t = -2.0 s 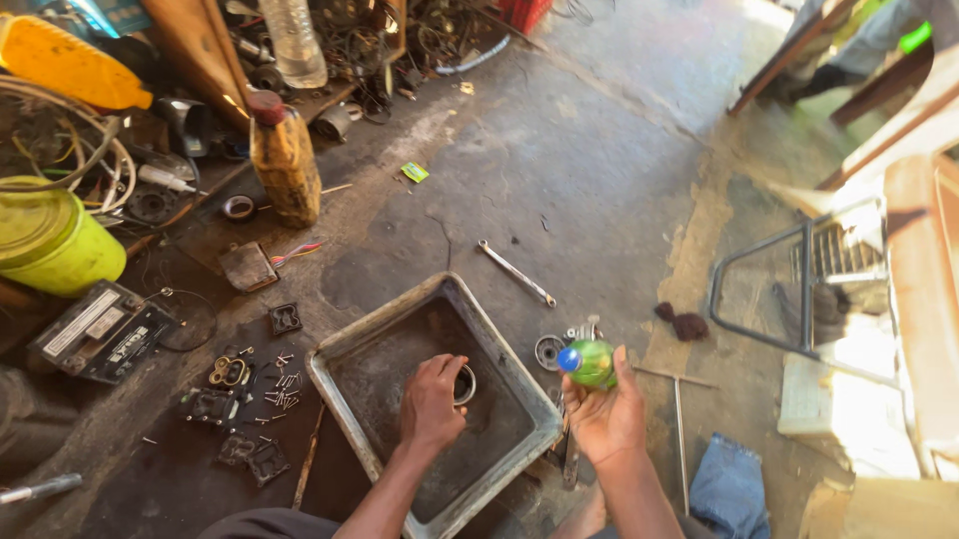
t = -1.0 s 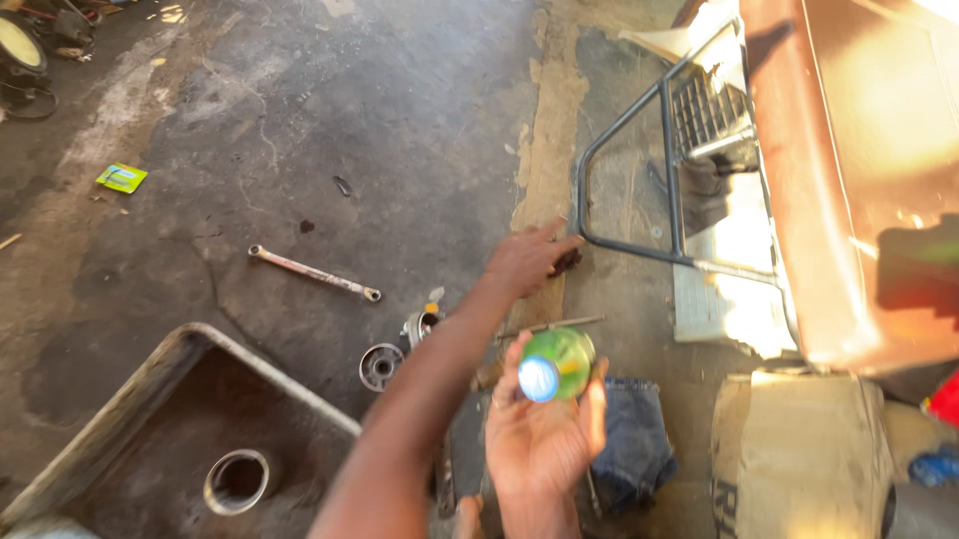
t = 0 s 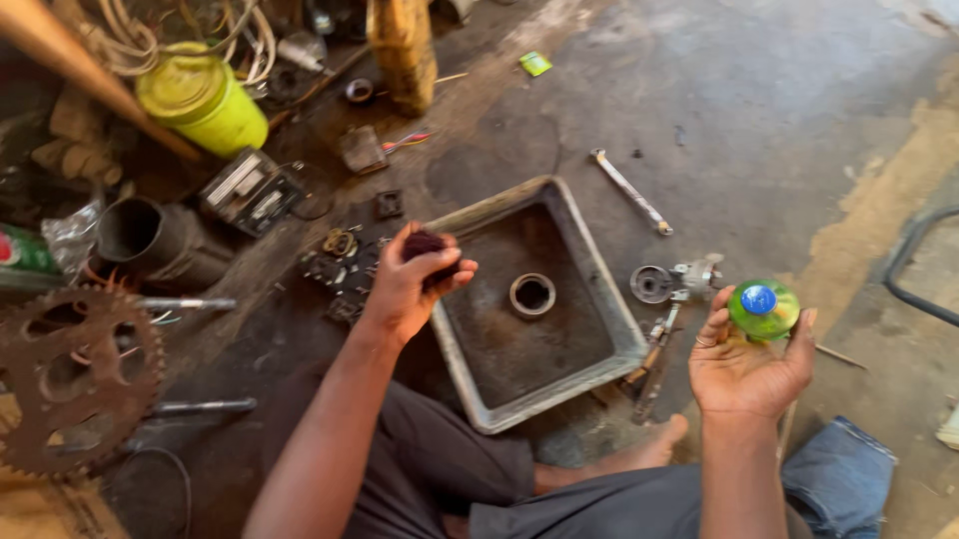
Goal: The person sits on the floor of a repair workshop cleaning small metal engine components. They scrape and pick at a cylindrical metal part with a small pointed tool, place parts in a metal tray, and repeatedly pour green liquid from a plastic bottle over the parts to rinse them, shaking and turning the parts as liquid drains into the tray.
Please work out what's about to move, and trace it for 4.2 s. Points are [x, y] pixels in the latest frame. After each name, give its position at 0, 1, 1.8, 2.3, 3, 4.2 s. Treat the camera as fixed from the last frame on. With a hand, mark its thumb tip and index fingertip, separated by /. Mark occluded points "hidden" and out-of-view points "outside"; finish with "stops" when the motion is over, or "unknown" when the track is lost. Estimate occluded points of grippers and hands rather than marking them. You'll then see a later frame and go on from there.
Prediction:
green plastic bottle with blue cap: [763, 308] [725, 293] [762, 306] [745, 304] [767, 306] [744, 283]
dark maroon rag: [429, 255] [437, 381] stops
dirty old toothbrush: hidden hidden [392, 280] [471, 291] [375, 241] [390, 302]
left hand: [453, 248]/[444, 241] [422, 303]/[401, 288] [383, 299]/[374, 284] [441, 321]/[435, 311] [375, 270]/[361, 276] [507, 324]/[495, 289]
right hand: [820, 314]/[769, 288] [780, 284]/[720, 274] [803, 290]/[751, 286] [787, 285]/[728, 277] [815, 297]/[754, 291] [773, 278]/[759, 262]

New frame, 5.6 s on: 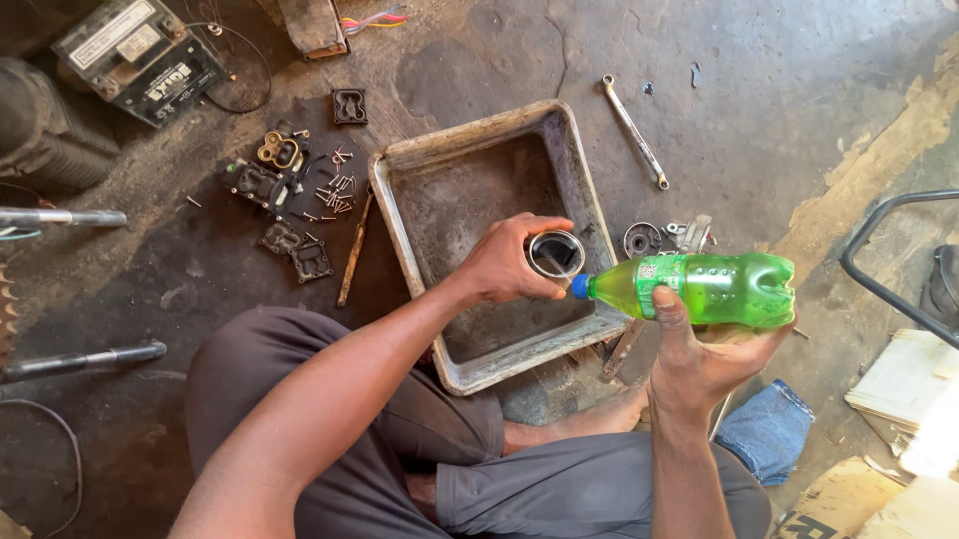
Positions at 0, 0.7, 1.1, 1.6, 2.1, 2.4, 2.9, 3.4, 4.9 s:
green plastic bottle with blue cap: [692, 289] [704, 293] [713, 298] [727, 301] [734, 303] [726, 304] [726, 301] [717, 303] [712, 302]
hollow metal cylinder: [554, 256] [563, 264] [566, 268] [569, 268] [564, 261] [564, 261] [564, 258] [573, 266] [578, 269]
left hand: [557, 297]/[568, 225] [556, 307]/[579, 198] [555, 313]/[590, 204] [561, 308]/[587, 206] [561, 296]/[567, 234] [561, 299]/[568, 232] [563, 283]/[576, 226] [571, 321]/[590, 236] [565, 319]/[597, 246]
right hand: [664, 292]/[758, 278] [672, 293]/[770, 287] [678, 297]/[782, 289] [689, 299]/[797, 299] [695, 301]/[813, 297] [690, 301]/[811, 301] [689, 300]/[805, 297] [684, 305]/[788, 301] [685, 306]/[780, 291]

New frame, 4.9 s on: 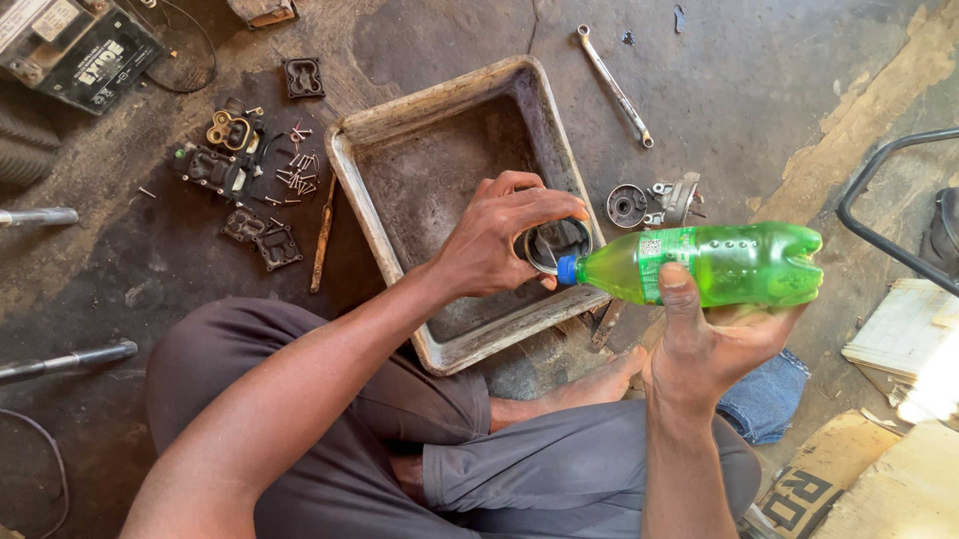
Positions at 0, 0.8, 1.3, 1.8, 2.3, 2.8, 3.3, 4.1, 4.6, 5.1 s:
green plastic bottle with blue cap: [698, 265] [682, 259] [683, 260] [696, 257] [708, 258] [703, 258] [694, 256] [720, 254] [719, 243] [696, 260]
hollow metal cylinder: [556, 240] [551, 226] [547, 218] [536, 216] [533, 224] [539, 228] [548, 234] [557, 246] [567, 242] [563, 232]
left hand: [551, 291]/[579, 213] [531, 251]/[577, 210] [527, 249]/[571, 207] [538, 245]/[557, 190] [522, 251]/[542, 196] [528, 253]/[550, 199] [542, 263]/[562, 203] [553, 280]/[566, 214] [566, 277]/[574, 209] [562, 267]/[569, 197]
right hand: [670, 272]/[770, 250] [660, 260]/[755, 228] [664, 260]/[751, 229] [676, 256]/[765, 227] [685, 257]/[775, 238] [678, 257]/[772, 239] [672, 253]/[761, 231] [700, 250]/[787, 236] [731, 258]/[742, 219] [648, 260]/[779, 250]

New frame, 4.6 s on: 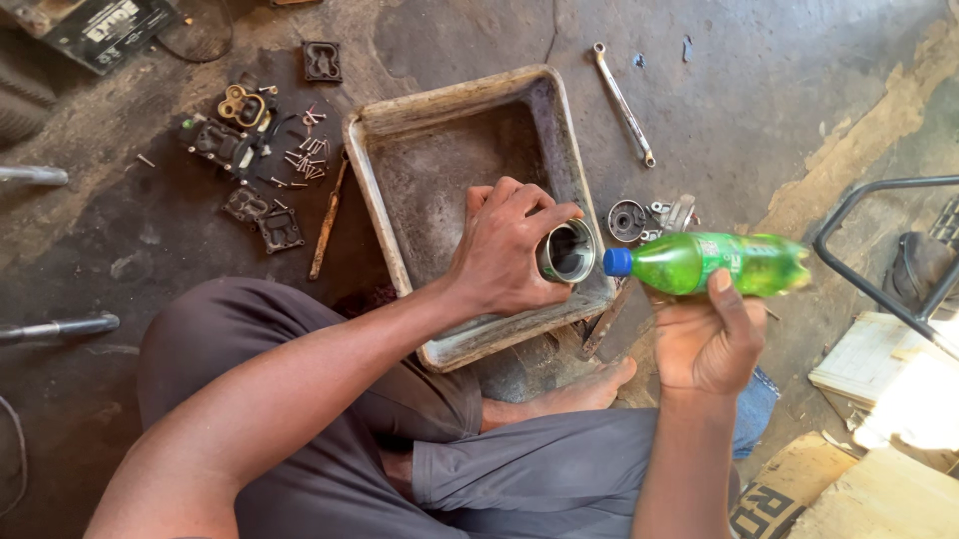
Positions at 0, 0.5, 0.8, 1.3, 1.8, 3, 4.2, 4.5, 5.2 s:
green plastic bottle with blue cap: [712, 264] [691, 277] [700, 278] [713, 280] [712, 284] [691, 282] [699, 278] [709, 279] [717, 284]
left hand: [562, 284]/[576, 218] [558, 274]/[573, 207] [554, 270]/[577, 204] [565, 263]/[579, 209] [574, 283]/[564, 199] [559, 287]/[588, 217] [537, 254]/[585, 217] [542, 258]/[584, 217] [563, 265]/[571, 205]
right hand: [723, 278]/[734, 242] [645, 273]/[768, 274] [661, 275]/[772, 280] [671, 279]/[786, 283] [669, 280]/[793, 283] [658, 279]/[755, 267] [669, 275]/[766, 261] [678, 274]/[778, 263] [679, 279]/[788, 278]

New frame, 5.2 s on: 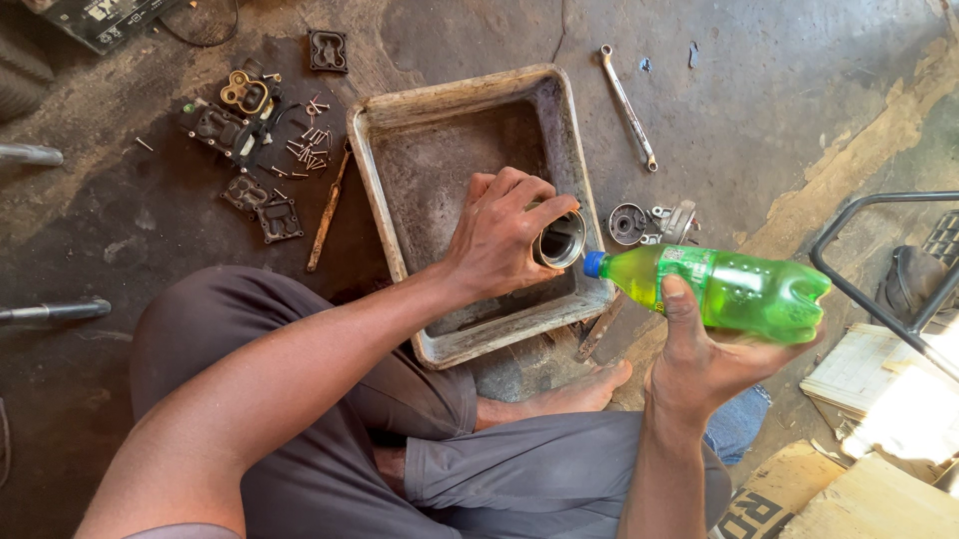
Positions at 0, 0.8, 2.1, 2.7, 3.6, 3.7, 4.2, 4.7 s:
hollow metal cylinder: [557, 237] [557, 232] [538, 218] [535, 219] [539, 205] [531, 204] [536, 209] [536, 201]
left hand: [562, 266]/[572, 206] [560, 275]/[569, 198] [546, 206]/[539, 185] [558, 212]/[532, 195] [552, 216]/[546, 190] [557, 237]/[543, 192] [542, 220]/[535, 191] [552, 228]/[543, 191]
right hand: [678, 283]/[785, 285] [678, 285]/[789, 287] [684, 290]/[781, 281] [687, 296]/[761, 286] [676, 295]/[761, 282] [680, 296]/[766, 283] [686, 300]/[766, 287] [673, 300]/[759, 286]

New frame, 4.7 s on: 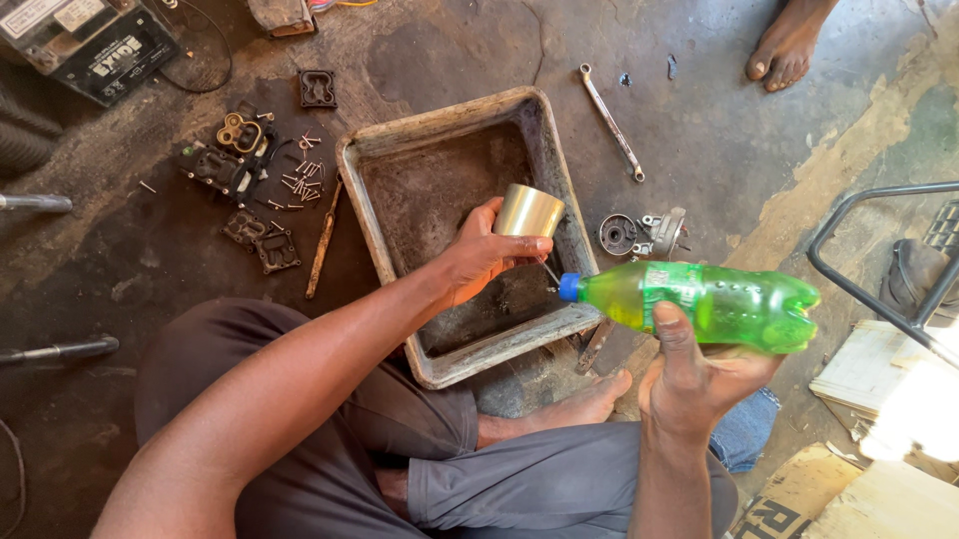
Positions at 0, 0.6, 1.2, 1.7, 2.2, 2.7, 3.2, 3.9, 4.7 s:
green plastic bottle with blue cap: [697, 304] [712, 306] [710, 307] [693, 301] [709, 297] [693, 305] [690, 307] [686, 314] [654, 318]
hollow metal cylinder: [529, 217] [526, 228] [517, 233] [529, 224] [531, 216] [519, 219] [518, 206] [526, 191] [504, 192]
left hand: [546, 242]/[536, 207] [548, 255]/[529, 214] [544, 244]/[524, 205] [536, 233]/[528, 196] [540, 246]/[538, 206] [525, 206]/[525, 200] [535, 223]/[507, 183] [530, 205]/[526, 183] [516, 202]/[504, 179]
right hand: [667, 308]/[752, 289] [680, 308]/[754, 291] [680, 307]/[757, 293] [663, 306]/[740, 288] [693, 302]/[741, 272] [663, 307]/[750, 292] [653, 308]/[747, 294] [647, 314]/[748, 300] [610, 316]/[714, 302]

